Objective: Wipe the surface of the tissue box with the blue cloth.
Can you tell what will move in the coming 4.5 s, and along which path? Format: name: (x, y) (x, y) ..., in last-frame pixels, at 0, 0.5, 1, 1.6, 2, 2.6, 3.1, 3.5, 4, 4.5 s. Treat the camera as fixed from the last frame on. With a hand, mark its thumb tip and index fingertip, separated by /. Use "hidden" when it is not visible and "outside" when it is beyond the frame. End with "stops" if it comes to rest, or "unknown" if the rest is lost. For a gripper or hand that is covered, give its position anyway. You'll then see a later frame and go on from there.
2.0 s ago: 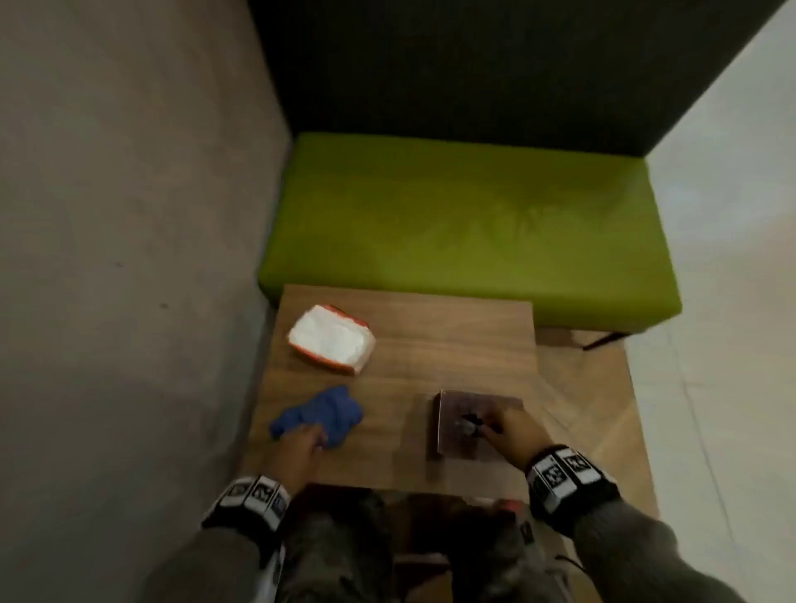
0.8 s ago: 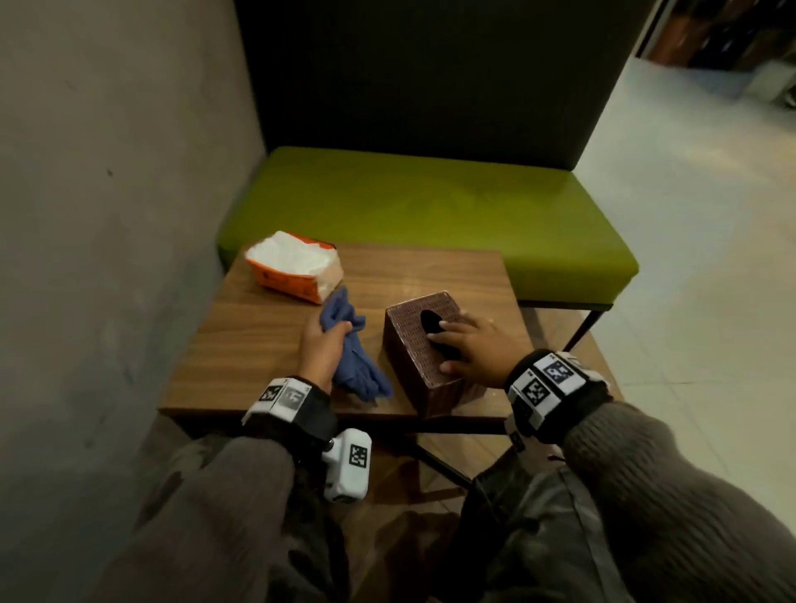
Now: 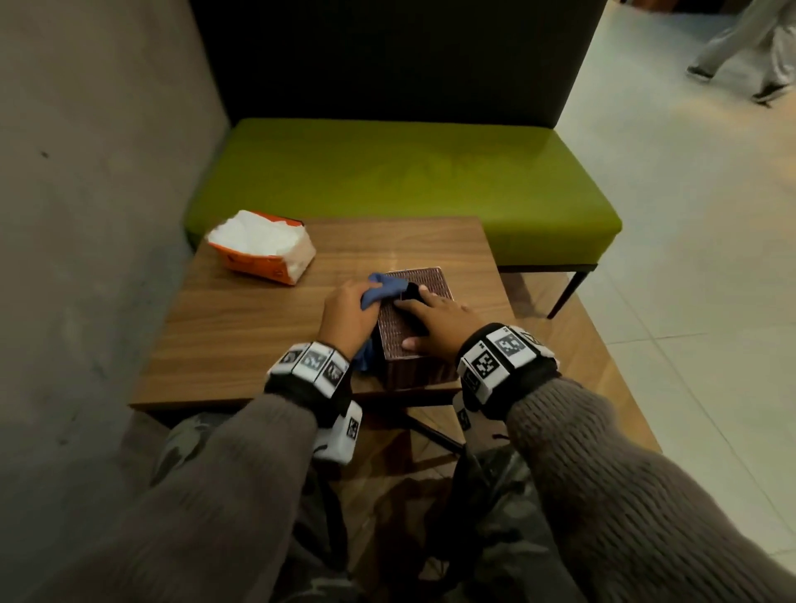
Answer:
brown woven tissue box: (413, 321) (414, 320) (412, 326) (414, 310) (402, 348) (401, 347) (401, 348) (400, 347) (396, 337) (396, 360)
blue cloth: (377, 307) (370, 314) (348, 334) (365, 350) (350, 332) (346, 341) (349, 335) (349, 356) (367, 373) (348, 332)
left hand: (377, 297)/(385, 296) (376, 299)/(385, 295) (344, 303)/(351, 298) (377, 341)/(379, 329) (356, 330)/(359, 331) (345, 325)/(354, 321) (344, 332)/(355, 325) (349, 347)/(362, 332) (362, 380)/(371, 364) (344, 329)/(350, 314)
right hand: (403, 342)/(400, 295) (404, 338)/(402, 295) (401, 342)/(396, 299) (393, 334)/(400, 292) (395, 352)/(407, 308) (378, 345)/(397, 300) (375, 343)/(399, 299) (376, 343)/(399, 300) (382, 341)/(405, 305) (389, 355)/(386, 309)

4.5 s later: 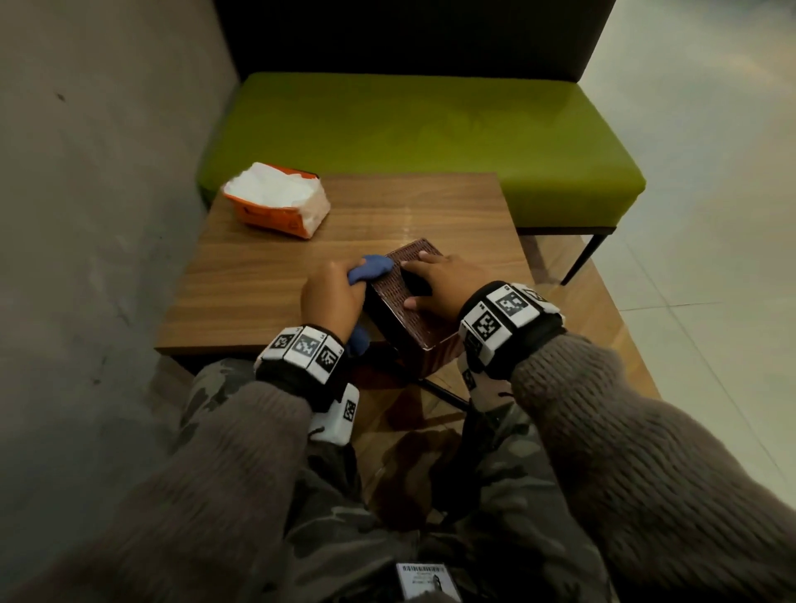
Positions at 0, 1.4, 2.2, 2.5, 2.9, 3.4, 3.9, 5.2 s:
brown woven tissue box: (413, 307) (407, 292) (422, 303) (420, 301) (418, 299) (413, 297) (417, 303) (431, 293)
blue cloth: (366, 280) (384, 300) (379, 277) (372, 284) (370, 285) (373, 280) (360, 306) (403, 278)
left hand: (362, 276)/(367, 261) (382, 299)/(389, 299) (377, 277)/(388, 272) (369, 278)/(374, 274) (368, 275)/(374, 274) (370, 281)/(372, 287) (352, 315)/(361, 288) (425, 305)/(419, 286)
right hand: (406, 301)/(403, 258) (407, 281)/(401, 252) (408, 321)/(405, 268) (403, 318)/(401, 262) (395, 308)/(400, 259) (391, 306)/(401, 261) (410, 309)/(416, 277) (412, 322)/(428, 271)

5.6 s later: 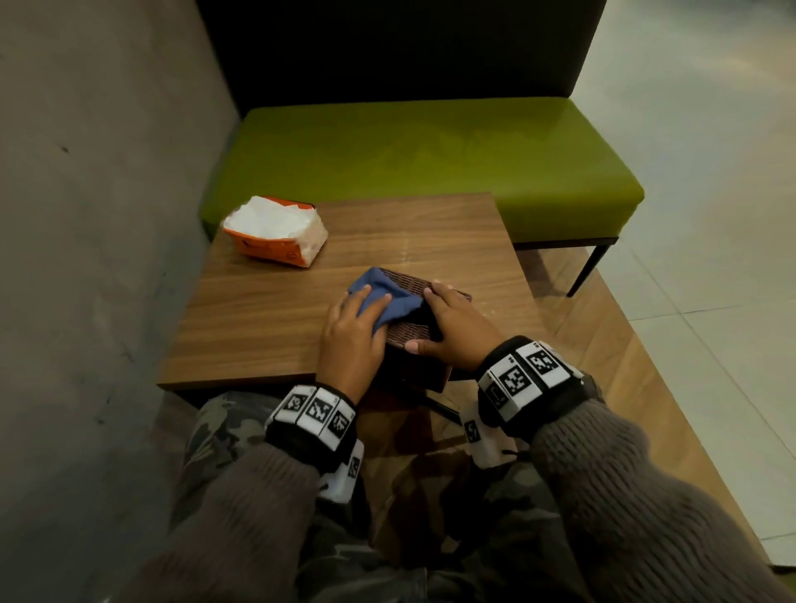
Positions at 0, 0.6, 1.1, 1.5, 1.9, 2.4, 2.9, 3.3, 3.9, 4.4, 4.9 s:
brown woven tissue box: (417, 323) (396, 334) (399, 321) (392, 326) (399, 320) (393, 326) (390, 332) (396, 321) (395, 322) (397, 322) (378, 299)
blue cloth: (387, 298) (348, 310) (370, 338) (333, 274) (379, 336) (352, 340) (346, 332) (350, 322) (350, 338) (358, 341) (368, 334)
left hand: (380, 324)/(386, 296) (334, 335)/(351, 313) (373, 349)/(376, 342) (328, 247)/(314, 227) (391, 363)/(381, 303) (350, 341)/(357, 312) (347, 334)/(355, 307) (350, 315)/(346, 307) (351, 337)/(350, 320) (355, 347)/(371, 327) (361, 341)/(376, 315)
right hand: (406, 345)/(426, 284) (411, 353)/(413, 288) (406, 318)/(407, 287) (406, 315)/(408, 286) (404, 317)/(406, 288) (397, 320)/(403, 288) (397, 323)/(396, 292) (413, 297)/(423, 270) (401, 304)/(405, 269) (399, 306)/(390, 270) (381, 351)/(415, 288)

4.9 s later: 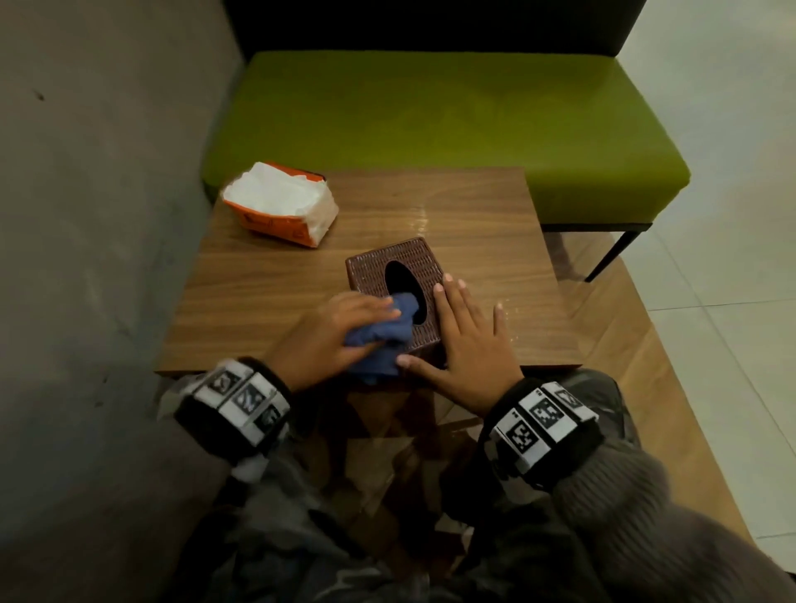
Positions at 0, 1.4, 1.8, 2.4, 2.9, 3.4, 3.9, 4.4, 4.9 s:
brown woven tissue box: (398, 296) (421, 315) (400, 308) (405, 312) (407, 316) (412, 326) (404, 311) (400, 321) (407, 323)
blue cloth: (384, 334) (413, 280) (448, 299) (435, 308) (398, 314) (407, 326) (412, 318) (418, 325) (406, 323)
left hand: (377, 343)/(394, 312) (412, 277)/(418, 262) (459, 309)/(445, 309) (442, 313)/(431, 312) (402, 315)/(391, 315) (412, 336)/(401, 340) (420, 323)/(407, 318) (419, 342)/(406, 333) (406, 337)/(404, 324)
right hand: (400, 358)/(438, 284) (411, 355)/(473, 252) (419, 354)/(475, 245) (421, 358)/(463, 242) (440, 322)/(435, 255) (437, 309)/(432, 267) (411, 371)/(432, 282) (413, 372)/(424, 271) (421, 369)/(418, 273)

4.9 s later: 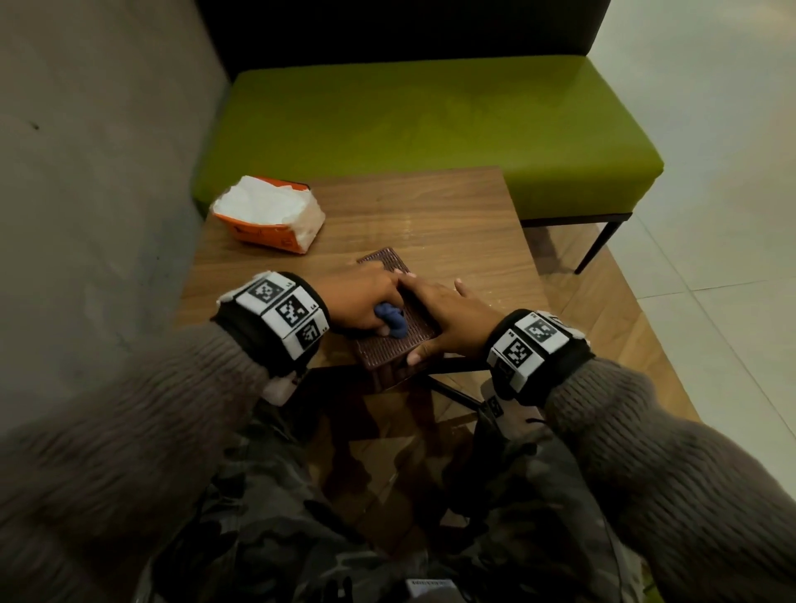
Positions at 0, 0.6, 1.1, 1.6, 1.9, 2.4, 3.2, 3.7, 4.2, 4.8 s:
brown woven tissue box: (392, 318) (385, 309) (386, 321) (379, 299) (390, 295) (381, 296) (379, 302) (388, 293) (420, 279) (377, 305)
blue cloth: (391, 318) (414, 306) (352, 274) (428, 299) (378, 310) (360, 314) (366, 394) (337, 264) (370, 342) (332, 331)
left hand: (391, 331)/(389, 319) (425, 309)/(426, 304) (362, 312)/(376, 317) (432, 301)/(419, 298) (385, 315)/(376, 311) (369, 323)/(364, 319) (366, 381)/(365, 378) (335, 251)/(323, 215) (397, 301)/(333, 264) (355, 353)/(360, 244)
right hand: (407, 361)/(400, 271) (408, 358)/(418, 259) (429, 356)/(398, 265) (411, 329)/(425, 263) (388, 336)/(441, 267) (375, 340)/(440, 269) (379, 297)/(429, 254) (367, 317)/(433, 262) (387, 344)/(496, 270) (384, 366)/(447, 229)

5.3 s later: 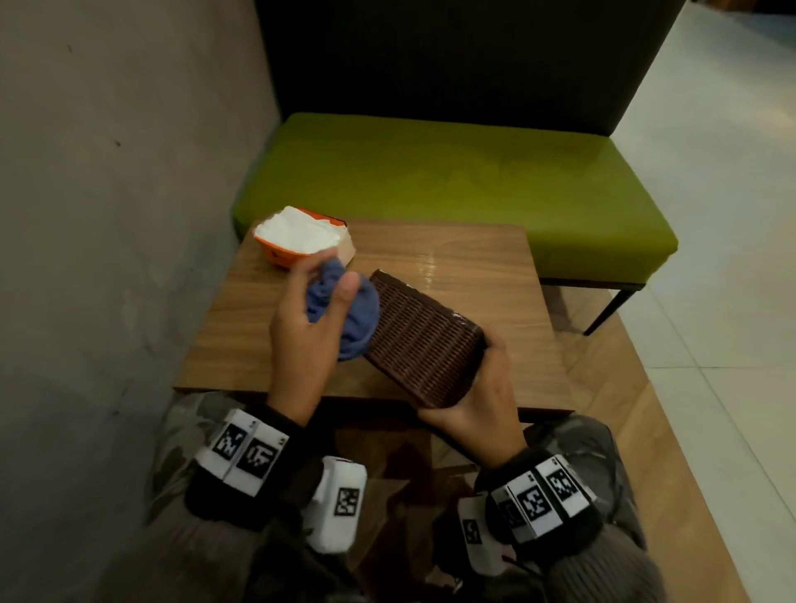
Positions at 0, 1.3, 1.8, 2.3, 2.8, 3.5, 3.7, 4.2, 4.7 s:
brown woven tissue box: (419, 339) (415, 341) (425, 371) (423, 381) (417, 386) (411, 325) (413, 321) (413, 313) (431, 330)
blue cloth: (346, 311) (392, 327) (413, 316) (413, 324) (426, 343) (376, 422) (386, 414) (391, 387) (369, 310)
left hand: (355, 275)/(340, 250) (400, 344)/(394, 305) (423, 328)/(427, 308) (418, 334)/(432, 315) (429, 356)/(445, 334) (348, 339)/(381, 370) (389, 338)/(397, 353) (437, 383)/(331, 297) (388, 304)/(348, 249)
right hand: (408, 405)/(464, 321) (402, 402)/(465, 321) (409, 412)/(455, 327) (406, 421)/(442, 330) (405, 424)/(439, 338) (418, 401)/(490, 319) (422, 399)/(488, 317) (395, 368)/(487, 274) (412, 385)/(463, 311)

